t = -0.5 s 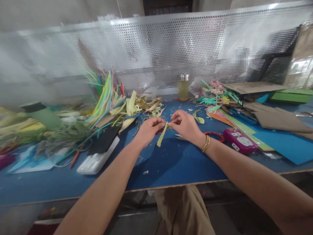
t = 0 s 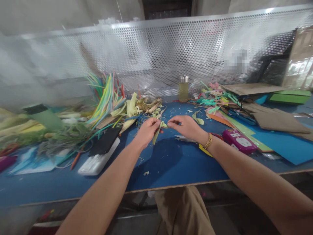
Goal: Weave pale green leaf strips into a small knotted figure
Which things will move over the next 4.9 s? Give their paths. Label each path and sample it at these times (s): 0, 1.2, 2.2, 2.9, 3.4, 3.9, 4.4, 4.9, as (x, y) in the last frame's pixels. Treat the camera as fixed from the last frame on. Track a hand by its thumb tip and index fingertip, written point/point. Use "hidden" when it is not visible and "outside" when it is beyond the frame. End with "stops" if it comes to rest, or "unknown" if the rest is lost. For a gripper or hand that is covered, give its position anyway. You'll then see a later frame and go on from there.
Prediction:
knotted pale green leaf strips: (163, 125) (163, 128) (162, 125) (165, 128) (167, 127) (172, 121) (175, 120) (168, 126)
left hand: (162, 122)/(161, 125) (163, 122)/(164, 122) (166, 127)/(162, 119) (169, 134)/(163, 112) (171, 133)/(160, 108) (173, 132)/(169, 133) (169, 131)/(166, 133) (168, 122)/(165, 124)
right hand: (170, 124)/(169, 126) (170, 126)/(172, 130) (170, 129)/(173, 132) (166, 131)/(165, 128) (167, 129)/(169, 132) (168, 125)/(172, 126) (171, 122)/(177, 123) (170, 127)/(170, 127)

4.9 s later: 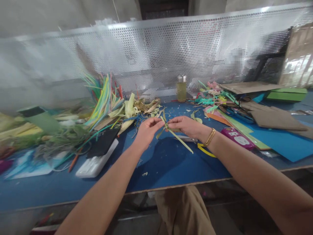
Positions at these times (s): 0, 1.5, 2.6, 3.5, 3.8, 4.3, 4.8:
knotted pale green leaf strips: (166, 126) (165, 126) (159, 126) (164, 127) (164, 128) (163, 123) (165, 125)
left hand: (166, 122)/(163, 124) (166, 126)/(165, 126) (162, 127)/(159, 125) (168, 127)/(163, 125) (166, 128)/(162, 128) (164, 125)/(162, 120) (168, 129)/(164, 127)
right hand: (167, 127)/(168, 127) (168, 127)/(170, 128) (171, 125)/(174, 128) (166, 125)/(167, 126) (167, 122)/(169, 123) (169, 118)/(176, 127) (168, 121)/(170, 123)

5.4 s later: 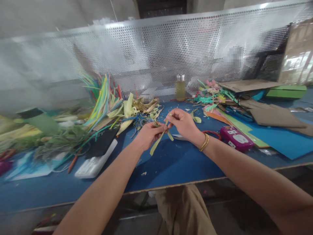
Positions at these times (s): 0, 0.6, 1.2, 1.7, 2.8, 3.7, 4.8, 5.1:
knotted pale green leaf strips: (165, 127) (162, 124) (162, 120) (162, 124) (162, 124) (162, 123) (161, 121) (160, 119)
left hand: (169, 128)/(165, 128) (165, 124)/(161, 123) (162, 126)/(159, 119) (163, 125)/(161, 125) (164, 129)/(164, 126) (165, 127)/(164, 128) (163, 124)/(162, 127) (161, 122)/(161, 120)
right hand: (166, 116)/(169, 120) (164, 118)/(169, 115) (169, 123)/(168, 125) (168, 122)/(168, 125) (172, 121)/(169, 123) (172, 121)/(169, 124) (169, 117)/(167, 111) (165, 122)/(168, 124)

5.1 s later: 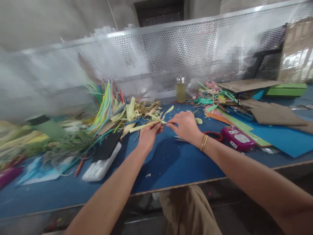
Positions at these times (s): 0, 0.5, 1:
knotted pale green leaf strips: (162, 121) (164, 124) (168, 124)
left hand: (163, 124)/(162, 123) (167, 126)/(162, 124) (170, 129)/(165, 128)

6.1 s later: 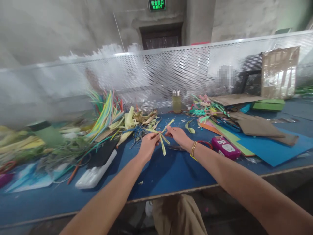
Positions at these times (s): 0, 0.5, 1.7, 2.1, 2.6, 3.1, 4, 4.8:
knotted pale green leaf strips: (160, 133) (159, 136) (163, 141) (165, 140) (161, 137) stops
left hand: (163, 136)/(164, 135) (160, 136)/(162, 136) (165, 140)/(165, 144) (166, 140)/(166, 145) (162, 139)/(162, 136) (160, 137)/(160, 136) (161, 139)/(161, 138) (159, 138)/(161, 140)
right hand: (165, 127)/(166, 136) (160, 140)/(164, 144) (162, 134)/(169, 140) (165, 131)/(170, 139) (164, 129)/(166, 138) (161, 138)/(163, 141) (160, 138)/(161, 144) (158, 136)/(159, 132)

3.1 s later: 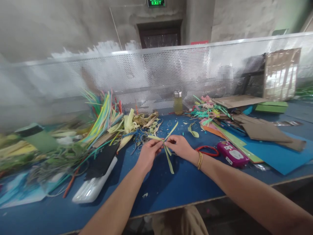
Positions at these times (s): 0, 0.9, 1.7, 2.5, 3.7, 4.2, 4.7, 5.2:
knotted pale green leaf strips: (164, 142) (164, 143) (164, 143) (167, 150) (163, 140) (162, 140) (161, 142) (165, 140)
left hand: (165, 143)/(164, 141) (166, 145)/(165, 143) (164, 144)/(165, 146) (167, 150)/(167, 154) (164, 142)/(164, 140) (164, 143)/(165, 141) (165, 145)/(163, 147) (166, 141)/(167, 145)
right hand: (165, 143)/(167, 147) (164, 143)/(165, 150) (163, 142)/(163, 138) (163, 144)/(163, 151) (166, 138)/(169, 141) (167, 140)/(167, 142) (163, 143)/(164, 142) (165, 139)/(168, 144)

